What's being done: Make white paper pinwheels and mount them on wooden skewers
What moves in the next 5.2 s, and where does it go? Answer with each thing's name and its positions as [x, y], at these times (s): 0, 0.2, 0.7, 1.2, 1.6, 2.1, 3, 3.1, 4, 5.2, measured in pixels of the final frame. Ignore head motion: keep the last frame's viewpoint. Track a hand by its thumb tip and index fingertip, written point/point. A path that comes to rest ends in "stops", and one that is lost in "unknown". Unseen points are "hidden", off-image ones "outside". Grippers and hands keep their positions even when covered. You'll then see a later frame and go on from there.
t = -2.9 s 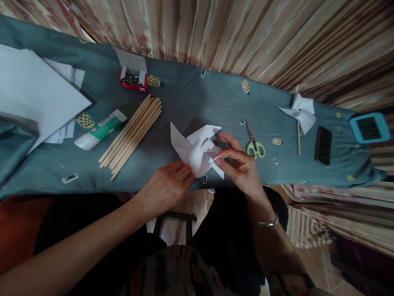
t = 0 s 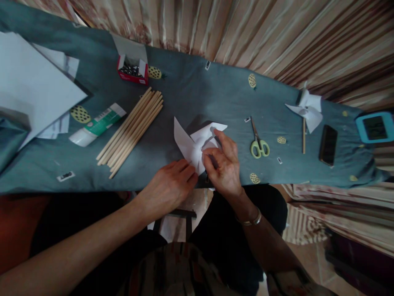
white paper pinwheel: [197, 147] [197, 147] [197, 147] [197, 147] [195, 146] [197, 147] [198, 140] [197, 139] [200, 142] [202, 142]
left hand: [191, 181]/[192, 181] [190, 181]/[192, 181] [190, 181]/[192, 181] [187, 175]/[187, 177] [171, 159]/[173, 160] [186, 153]/[186, 145] [204, 145]/[202, 143] [205, 148]/[203, 143] [208, 151]/[204, 143] [206, 147]/[200, 140]
right hand: [206, 155]/[201, 154] [206, 156]/[199, 152] [204, 158]/[196, 151] [206, 165]/[195, 152] [204, 165]/[196, 153] [204, 158]/[198, 152] [203, 166]/[198, 144] [202, 167]/[197, 144] [202, 172]/[202, 150] [242, 161]/[258, 133]

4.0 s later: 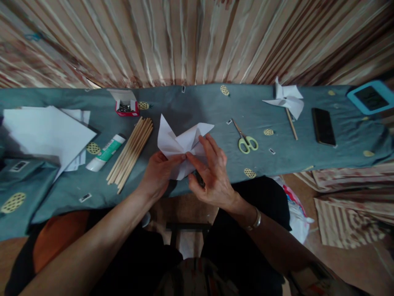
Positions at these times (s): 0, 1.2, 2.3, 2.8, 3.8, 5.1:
white paper pinwheel: [183, 150] [184, 149] [192, 155] [194, 154] [194, 155] [192, 152]
left hand: [190, 155]/[187, 150] [186, 153]/[183, 148] [194, 161]/[191, 156] [195, 160]/[193, 157] [197, 163]/[195, 164] [194, 157]/[191, 155]
right hand: [191, 174]/[185, 156] [217, 158]/[223, 132] [193, 159]/[198, 144] [196, 158]/[198, 155] [195, 160]/[197, 157] [193, 157]/[199, 146]

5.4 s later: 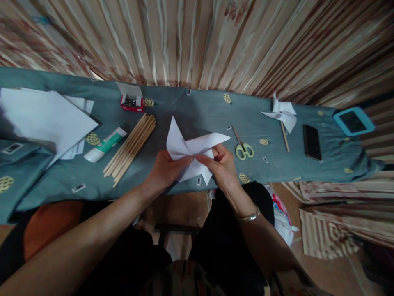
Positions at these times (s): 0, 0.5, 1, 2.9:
white paper pinwheel: [193, 152] [193, 153] [192, 153] [154, 118]
left hand: [195, 158]/[193, 156] [195, 159]/[193, 157] [195, 158]/[192, 157] [159, 124]/[154, 122]
right hand: [194, 156]/[201, 148] [194, 157]/[200, 149] [194, 159]/[201, 149] [194, 146]/[194, 147]

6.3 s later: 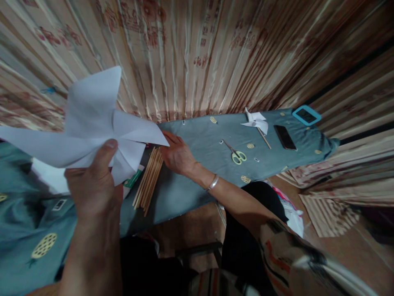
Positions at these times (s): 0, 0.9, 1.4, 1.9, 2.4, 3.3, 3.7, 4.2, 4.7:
white paper pinwheel: [108, 133] [161, 148] [163, 149] [165, 150] [174, 155] [188, 162] stops
left hand: [120, 143]/[104, 130] [167, 150]/[159, 147] [169, 151]/[161, 148] [171, 151]/[163, 149] unknown
right hand: [157, 155]/[155, 153] [208, 164]/[201, 163] [200, 167]/[198, 169] [205, 167]/[202, 167] [202, 169]/[199, 171] [199, 172]/[195, 174] [199, 172]/[199, 166] stops

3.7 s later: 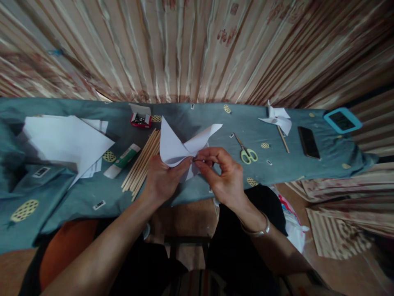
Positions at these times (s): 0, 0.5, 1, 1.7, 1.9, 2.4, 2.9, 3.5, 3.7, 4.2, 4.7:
white paper pinwheel: [187, 151] [188, 153] [188, 153] [192, 153] [192, 153] [195, 156] stops
small metal thumbtack: [194, 159] [195, 160] [195, 160] [198, 161] [199, 161] [200, 163] [202, 165] [200, 162] stops
left hand: [191, 159]/[193, 155] [191, 161]/[192, 159] [193, 162]/[191, 160] [198, 162]/[195, 153] [200, 162]/[195, 153] [200, 163]/[196, 156] [201, 165]/[199, 157] [197, 163]/[195, 158] stops
right hand: [198, 163]/[199, 156] [199, 163]/[200, 158] [197, 163]/[201, 158] [201, 162]/[211, 141] [199, 163]/[217, 133] [200, 164]/[211, 136] [203, 167]/[209, 139] [201, 163]/[213, 135] [201, 163]/[213, 136] [200, 163]/[212, 137] [200, 163]/[209, 138]

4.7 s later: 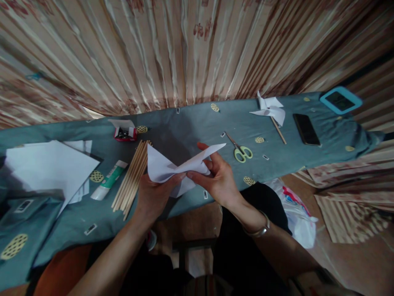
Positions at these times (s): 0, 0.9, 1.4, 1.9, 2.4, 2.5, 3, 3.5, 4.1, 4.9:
white paper pinwheel: [181, 168] [181, 167] [182, 167] [183, 166] [183, 167] [184, 167] [185, 167] [184, 169] [196, 165] [199, 175]
small metal thumbtack: [187, 173] [185, 171] [185, 171] [185, 170] [186, 170] [186, 170] [187, 169] [187, 171] [199, 165] [203, 175]
left hand: [183, 174]/[179, 172] [185, 171]/[179, 167] [183, 171]/[178, 166] [186, 171]/[181, 167] [190, 174]/[184, 167] [191, 174]/[184, 167] [190, 175]/[185, 169] [188, 175]/[185, 170] [143, 165]/[146, 167] [145, 171]/[146, 174]
right hand: [185, 175]/[196, 145] [183, 172]/[192, 155] [184, 171]/[190, 160] [185, 170]/[190, 160] [186, 171]/[191, 160] [186, 171]/[191, 161] [187, 169]/[193, 158] [186, 171]/[191, 159] [199, 166]/[203, 156] [203, 176]/[205, 160]

